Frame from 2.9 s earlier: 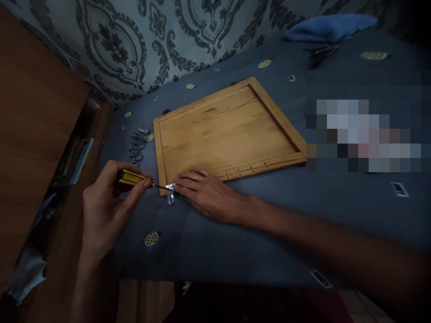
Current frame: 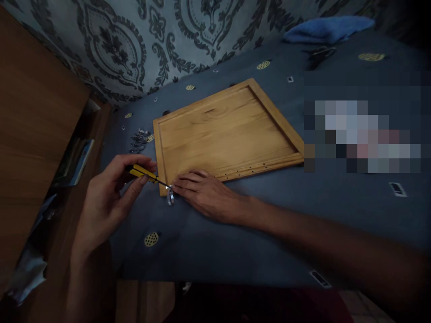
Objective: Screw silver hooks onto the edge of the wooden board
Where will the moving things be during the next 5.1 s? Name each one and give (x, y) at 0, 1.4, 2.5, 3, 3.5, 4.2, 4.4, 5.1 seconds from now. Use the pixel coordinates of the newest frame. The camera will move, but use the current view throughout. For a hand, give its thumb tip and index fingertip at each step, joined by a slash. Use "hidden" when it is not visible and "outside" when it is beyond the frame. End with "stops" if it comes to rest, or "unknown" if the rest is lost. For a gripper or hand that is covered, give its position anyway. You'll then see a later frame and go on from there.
left hand: (149, 175)/(152, 162) (141, 177)/(137, 161) (146, 183)/(148, 168) (139, 178)/(141, 162) (143, 175)/(147, 163) (143, 176)/(143, 160) (144, 174)/(143, 162) (146, 173)/(148, 163)

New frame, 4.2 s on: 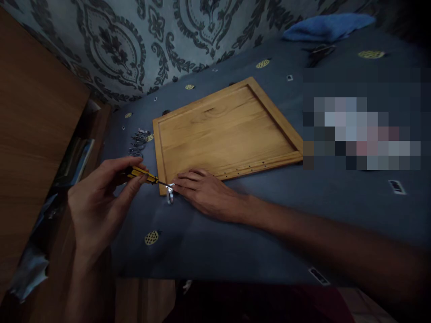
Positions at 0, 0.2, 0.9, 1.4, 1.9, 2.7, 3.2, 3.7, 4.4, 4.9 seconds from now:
yellow and black screwdriver: (145, 175) (146, 176) (148, 174) (148, 174) (135, 177) (143, 180) (145, 180) (140, 177) (145, 179) (147, 177)
left hand: (143, 175)/(142, 158) (144, 172)/(143, 161) (145, 172)/(147, 161) (146, 170)/(147, 162) (129, 170)/(119, 157) (142, 177)/(142, 165) (145, 173)/(143, 166) (136, 172)/(132, 162) (144, 175)/(147, 166) (145, 170)/(143, 164)

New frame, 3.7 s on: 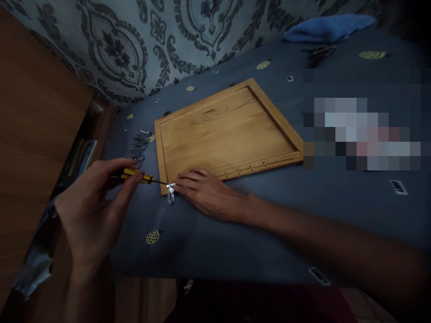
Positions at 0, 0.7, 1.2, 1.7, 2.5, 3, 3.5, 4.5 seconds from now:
yellow and black screwdriver: (141, 177) (147, 178) (149, 176) (136, 175) (168, 159) (172, 167) (172, 167) (181, 155)
left hand: (138, 172)/(134, 162) (146, 174)/(149, 166) (147, 169)/(145, 163) (131, 167)/(124, 158) (158, 150)/(153, 153) (179, 206)/(173, 179) (182, 203)/(174, 184) (128, 168)/(132, 169)
right hand: (183, 195)/(170, 190) (183, 194)/(170, 190) (182, 195)/(170, 189) (183, 195)/(170, 189) (188, 186)/(179, 186) (186, 191)/(175, 188) (171, 179)/(169, 181) (198, 160)/(189, 160)

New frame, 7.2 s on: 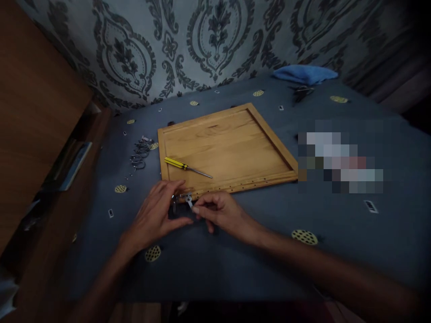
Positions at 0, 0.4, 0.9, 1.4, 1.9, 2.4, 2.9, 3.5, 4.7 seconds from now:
yellow and black screwdriver: (185, 167) (185, 167) (185, 167) (184, 166) (175, 161) (160, 194) (199, 184) (174, 169) (165, 178)
silver metal hook: (191, 203) (189, 201) (190, 185) (188, 182) (188, 182) hidden hidden hidden hidden
left hand: (192, 219)/(187, 184) (193, 217)/(188, 185) (186, 218)/(176, 178) (180, 219)/(174, 181) (169, 200)/(165, 181) unknown
right hand: (188, 209)/(196, 216) (189, 209)/(193, 216) (191, 188)/(198, 198) (200, 170)/(198, 171) (187, 168)/(199, 173) (163, 198)/(160, 184) (193, 155)/(201, 159) (163, 163)/(175, 172) (151, 183)/(169, 187)

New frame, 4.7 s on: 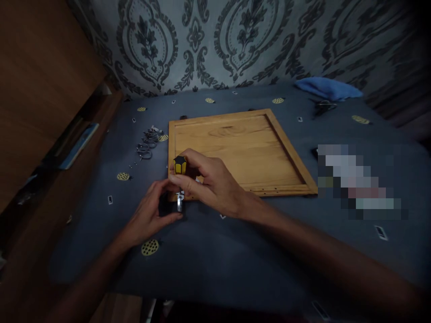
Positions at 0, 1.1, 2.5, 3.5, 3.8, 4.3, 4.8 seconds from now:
yellow and black screwdriver: (181, 171) (177, 167) (175, 166) (173, 173) (171, 177) (171, 178) (175, 175)
right hand: (166, 174)/(182, 181) (164, 171)/(175, 162) (164, 171)/(177, 175) (162, 177)/(183, 180) (166, 187)/(180, 188) (160, 190)/(178, 188) (166, 184)/(186, 184)

